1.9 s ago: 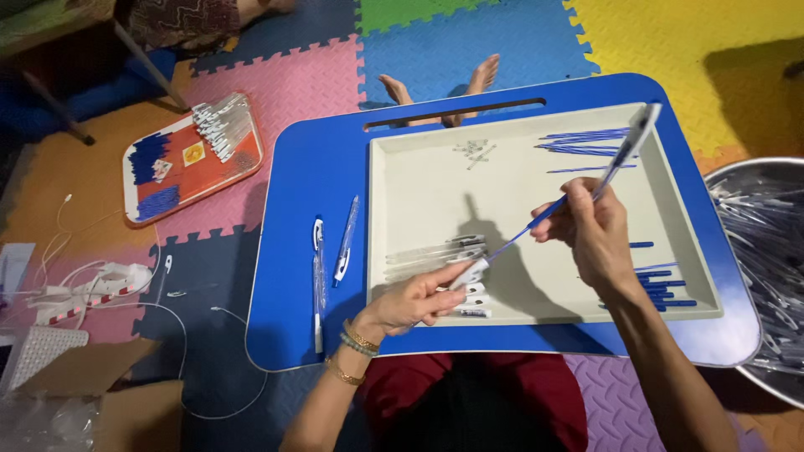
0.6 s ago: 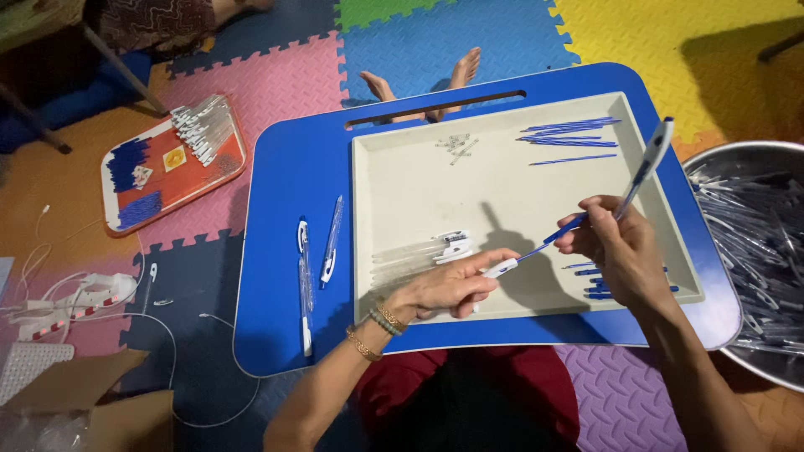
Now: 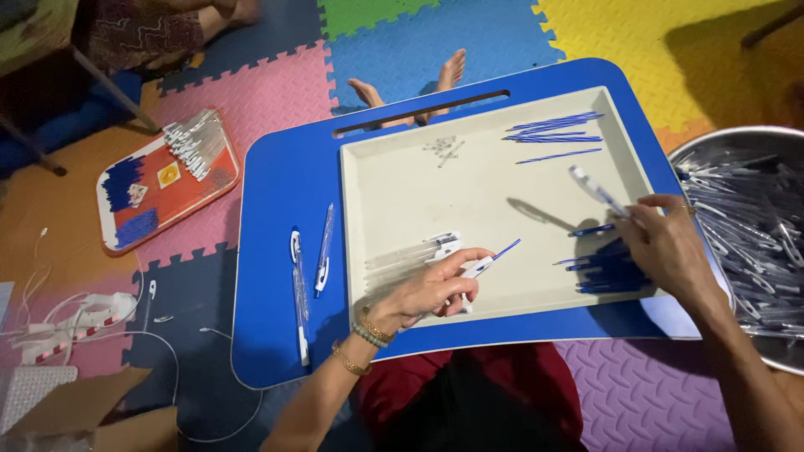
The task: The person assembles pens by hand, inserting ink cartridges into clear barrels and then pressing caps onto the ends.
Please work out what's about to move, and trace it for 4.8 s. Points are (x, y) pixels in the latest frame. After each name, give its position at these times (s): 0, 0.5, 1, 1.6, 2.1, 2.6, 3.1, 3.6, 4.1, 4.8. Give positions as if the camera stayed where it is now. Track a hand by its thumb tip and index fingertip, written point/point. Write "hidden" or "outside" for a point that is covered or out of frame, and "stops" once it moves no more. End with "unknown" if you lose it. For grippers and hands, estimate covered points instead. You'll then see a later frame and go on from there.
white and blue click pen: (608, 201) (541, 252) (527, 166) (563, 209) (575, 157) (646, 113) (493, 182) (464, 187) (453, 190) (440, 156)
clear pen barrel with white clip: (450, 286) (445, 286) (438, 285) (424, 276) (419, 277) (386, 240) (399, 223) (385, 207) (374, 209) (419, 237)
thin blue ink cartridge: (505, 250) (495, 249) (486, 247) (475, 243) (507, 225) (577, 156) (577, 171) stops
left hand: (475, 286)/(493, 258) (467, 286)/(485, 255) (457, 286)/(473, 254) (444, 284)/(460, 249) (448, 282)/(462, 247) (415, 239)/(430, 216) (413, 220)/(417, 227) (404, 213)/(403, 220) (395, 214)/(394, 219) (446, 241)/(454, 222)
right hand: (620, 225)/(622, 214) (566, 258)/(579, 255) (555, 169)/(549, 165) (553, 232)/(554, 234) (550, 197)/(542, 204) (626, 139)/(619, 139) (480, 191)/(481, 199) (456, 202)/(458, 206) (455, 210)/(450, 202) (455, 168)/(449, 159)

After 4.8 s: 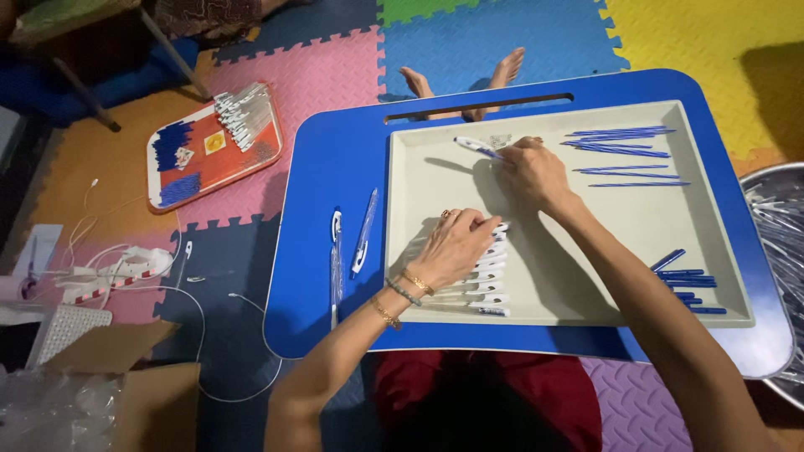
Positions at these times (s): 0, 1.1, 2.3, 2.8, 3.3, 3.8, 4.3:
white and blue click pen: (490, 152) (616, 221) (637, 262) (592, 253) (588, 254) (558, 326) (563, 230)
clear pen barrel with white clip: (364, 232) (362, 236) (472, 249) (485, 261) (490, 265) (485, 275) (479, 286)
dark blue pen plunger: hidden hidden (479, 194) (491, 209) (496, 211) (494, 218) hidden
left hand: (488, 239)/(499, 221) (372, 235)/(376, 238) (476, 250)/(485, 230) (498, 269)/(499, 238) (506, 273)/(503, 245) (499, 273)/(497, 257) (497, 289)/(507, 253)
right hand: (504, 166)/(499, 157) (600, 224)/(566, 248) (567, 250)/(566, 257) (505, 252)/(514, 251) (508, 250)/(518, 249) (493, 275)/(497, 276) (521, 237)/(503, 224)

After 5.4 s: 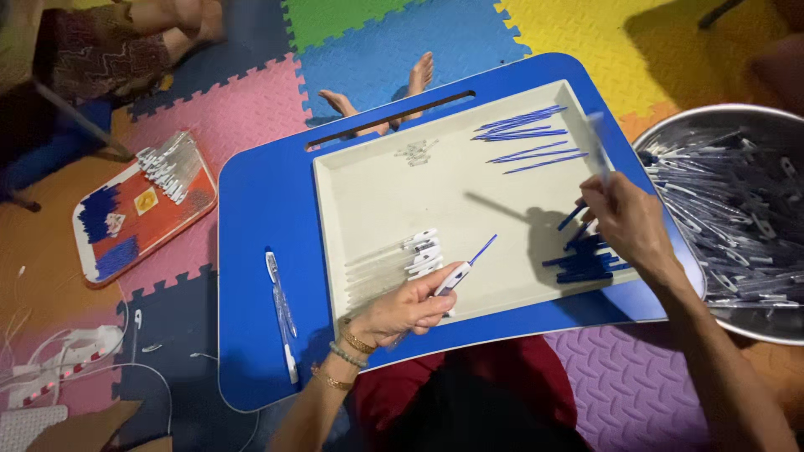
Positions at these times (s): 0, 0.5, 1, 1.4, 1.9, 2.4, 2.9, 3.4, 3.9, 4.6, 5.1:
white and blue click pen: (603, 161) (658, 197) (549, 175) (581, 115) (550, 161) (566, 200) (579, 254) (597, 267) (607, 358) (778, 371) (650, 356)
clear pen barrel with white clip: (435, 296) (433, 296) (412, 287) (383, 251) (369, 158) (340, 156) (386, 243) stops
thin blue ink cartridge: (482, 249) (483, 251) (486, 233) (527, 162) (526, 165) (526, 165) (526, 165) hidden hidden hidden hidden
left hand: (450, 304)/(464, 261) (449, 300)/(467, 262) (433, 287)/(448, 258) (406, 255)/(417, 227) (374, 171)/(386, 184) (356, 157)/(362, 166) (411, 250)/(405, 232) (392, 250)/(382, 219) (292, 292)/(273, 269) (271, 368)/(275, 353) (276, 343)/(284, 341)
right hand: (590, 195)/(586, 195) (609, 192)/(606, 213) (519, 199)/(511, 205) (559, 133)/(553, 145) (548, 173)/(552, 160) (585, 207)/(562, 190) (597, 253)/(570, 239) (614, 262)/(583, 243) (632, 366)/(613, 355) (772, 372)/(778, 380) (647, 369)/(643, 348)

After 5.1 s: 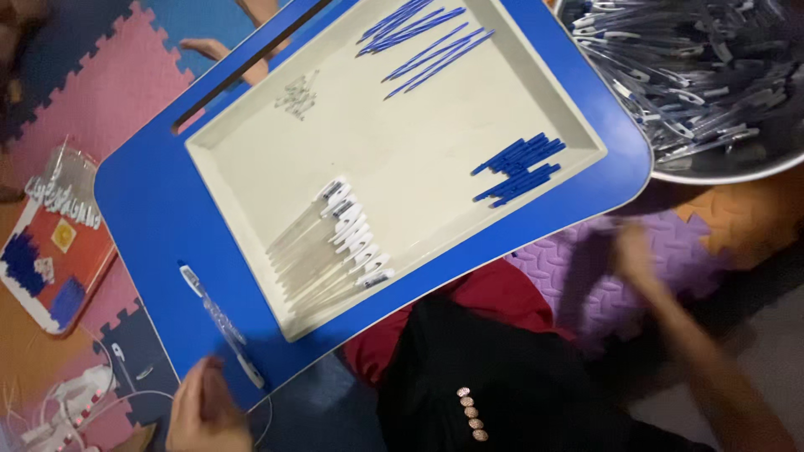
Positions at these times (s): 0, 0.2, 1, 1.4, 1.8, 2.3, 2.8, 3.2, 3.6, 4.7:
white and blue click pen: (616, 225) (605, 224) (524, 216) (524, 189) (569, 159) (423, 230) (376, 235) (384, 229) (394, 235) (413, 252)
clear pen barrel with white clip: (211, 304) (211, 304) (202, 296) (200, 300) (182, 313) (249, 297) (290, 275) (295, 281) (299, 284) (309, 288)
dark blue pen plunger: hidden hidden hidden (209, 246) (228, 232) (263, 207) (311, 185) (320, 189) (321, 194) (338, 205)
left hand: (207, 369)/(219, 361) (209, 343)/(191, 332) (227, 307)/(199, 293) (214, 315)/(197, 299) (203, 320)/(191, 299) (254, 292)/(265, 264) (295, 272)/(304, 244) (302, 275)/(311, 243) (301, 271)/(316, 243) (312, 269)/(321, 242)
right hand: (614, 238)/(608, 219) (513, 250)/(510, 231) (577, 223)/(531, 189) (554, 175)/(512, 161) (558, 160)/(544, 151) (357, 261)/(355, 246) (304, 264)/(321, 248) (313, 259)/(332, 246) (318, 255)/(337, 249) (330, 240)/(332, 237)

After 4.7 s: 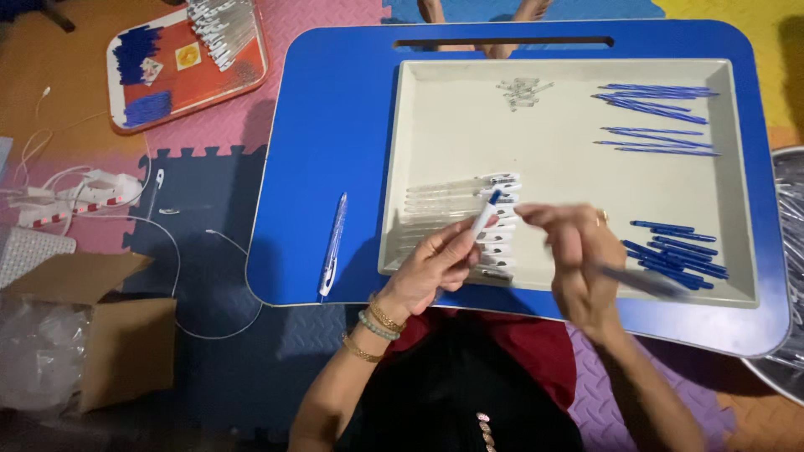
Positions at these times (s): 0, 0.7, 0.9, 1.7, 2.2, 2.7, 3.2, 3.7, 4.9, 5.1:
white and blue click pen: (622, 275) (620, 167) (631, 163) (676, 216) (723, 153) (774, 121) (774, 131) (788, 149) (489, 101) (509, 104)
clear pen barrel with white clip: (467, 245) (471, 267) (476, 271) (485, 273) (473, 213) (452, 128) (473, 69) (463, 184) (455, 185) (455, 185)
clear pen barrel with white clip: (333, 246) (333, 246) (333, 246) (333, 246) (333, 246) (333, 246) (333, 246) (333, 246) (330, 257) (316, 264)
thin blue ink cartridge: hidden hidden hidden (543, 242) (588, 185) (648, 147) (645, 147) (645, 147) hidden hidden
dark blue pen plunger: (495, 197) (532, 208) (539, 210) (645, 226) (634, 242) (634, 242) (634, 242) (634, 242) hidden hidden
left hand: (469, 232)/(485, 216) (482, 253)/(505, 223) (487, 257)/(511, 230) (499, 264)/(527, 247) (501, 218)/(513, 189) (455, 117)/(463, 126) (491, 90)/(494, 99) (480, 232)/(483, 206) (328, 242)/(331, 252) (319, 265)/(325, 266)
right hand: (560, 221)/(530, 220) (569, 170)/(556, 181) (574, 169)/(563, 176) (667, 222)/(674, 212) (652, 177)/(642, 190) (721, 137)/(704, 143) (724, 143)/(724, 135) (727, 165)/(713, 159) (502, 119)/(497, 118) (508, 125)/(508, 127)

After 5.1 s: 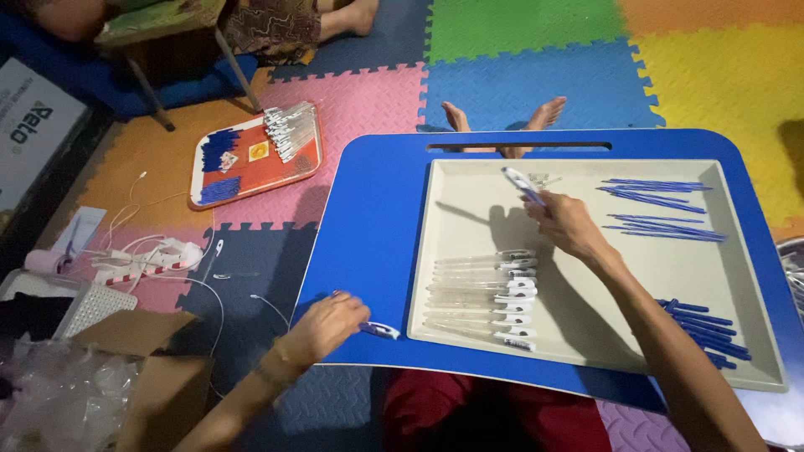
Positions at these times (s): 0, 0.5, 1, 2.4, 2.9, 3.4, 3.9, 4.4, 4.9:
white and blue click pen: (530, 192) (636, 268) (587, 295) (610, 258) (563, 237) (566, 251) (643, 276) (592, 299) (592, 301)
clear pen barrel with white clip: (358, 323) (441, 297) (490, 294) (497, 301) (501, 302) (499, 304) (498, 291) stops
left hand: (359, 325)/(364, 326) (454, 301)/(455, 276) (504, 312)/(502, 275) (510, 313)/(520, 295) (511, 315)/(522, 298) (508, 315)/(520, 283) (498, 279)/(511, 276) (500, 285)/(514, 279) (501, 289)/(509, 280)
right hand: (530, 209)/(530, 211) (574, 247)/(555, 280) (514, 283)/(523, 286) (556, 252)/(541, 258) (534, 255)/(529, 270) (539, 263)/(531, 272) (572, 266)/(563, 287) (517, 290)/(525, 286) (517, 290)/(525, 287)

